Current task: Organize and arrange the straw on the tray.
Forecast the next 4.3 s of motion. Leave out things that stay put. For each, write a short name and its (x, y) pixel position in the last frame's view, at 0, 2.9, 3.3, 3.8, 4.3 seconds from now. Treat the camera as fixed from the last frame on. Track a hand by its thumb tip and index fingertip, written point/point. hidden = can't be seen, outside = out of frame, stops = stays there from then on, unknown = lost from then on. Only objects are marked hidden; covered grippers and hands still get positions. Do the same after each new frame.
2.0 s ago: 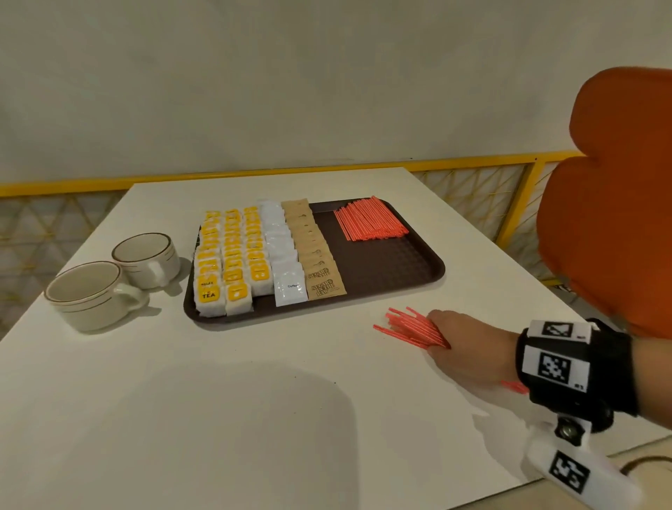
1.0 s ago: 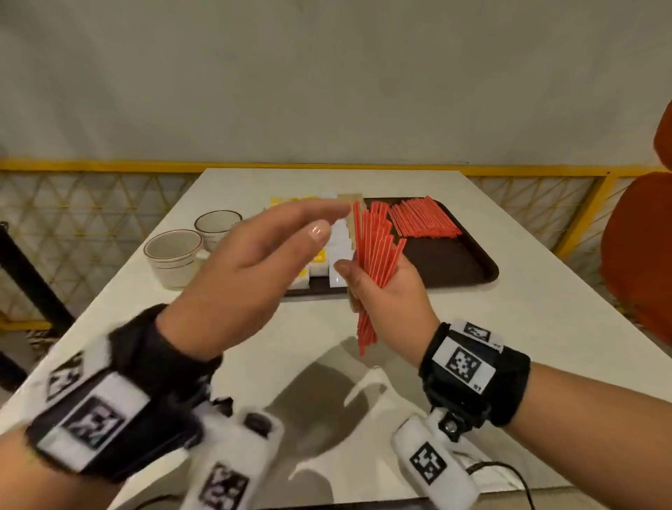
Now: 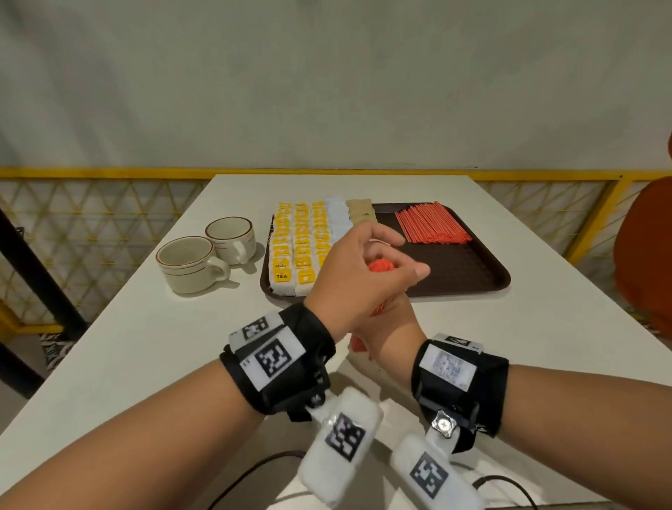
bundle of red straws: (375, 294) (412, 216) stops
left hand: (423, 268)/(405, 245) (396, 210)/(403, 213) (397, 213)/(403, 212) (399, 215)/(405, 213) (401, 218)/(405, 217)
right hand: (332, 315)/(338, 301) (426, 226)/(419, 223) (427, 238)/(415, 240) (424, 240)/(412, 240) (427, 241)/(417, 243)

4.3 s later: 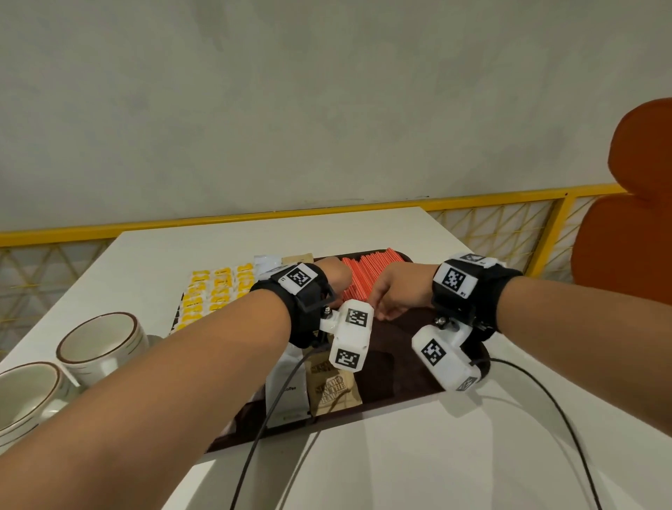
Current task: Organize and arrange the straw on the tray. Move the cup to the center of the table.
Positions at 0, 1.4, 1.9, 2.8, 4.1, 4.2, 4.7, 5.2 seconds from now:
brown tray with sachets: (331, 342) (327, 329) (350, 319) (341, 234) (341, 228) stops
cream cup with brown rim: (28, 402) (28, 402) (28, 402) hidden (71, 397) (92, 381) (156, 292) (154, 313)
cream cup with brown rim: (102, 348) (102, 348) (102, 348) hidden (126, 338) (170, 323) (250, 302) (249, 301)
left hand: (348, 280)/(352, 282) (159, 382)/(165, 381) (194, 358)/(204, 355) (251, 256)/(241, 262) (25, 430)/(67, 357) (50, 411)/(88, 343) (163, 277)/(150, 260) (216, 314)/(207, 293)
right hand: (382, 312)/(370, 316) (454, 320)/(471, 335) (491, 335)/(506, 340) (432, 238)/(436, 226) (122, 358)/(120, 308) (174, 342)/(161, 298) (232, 325)/(263, 282) (259, 319)/(266, 330)

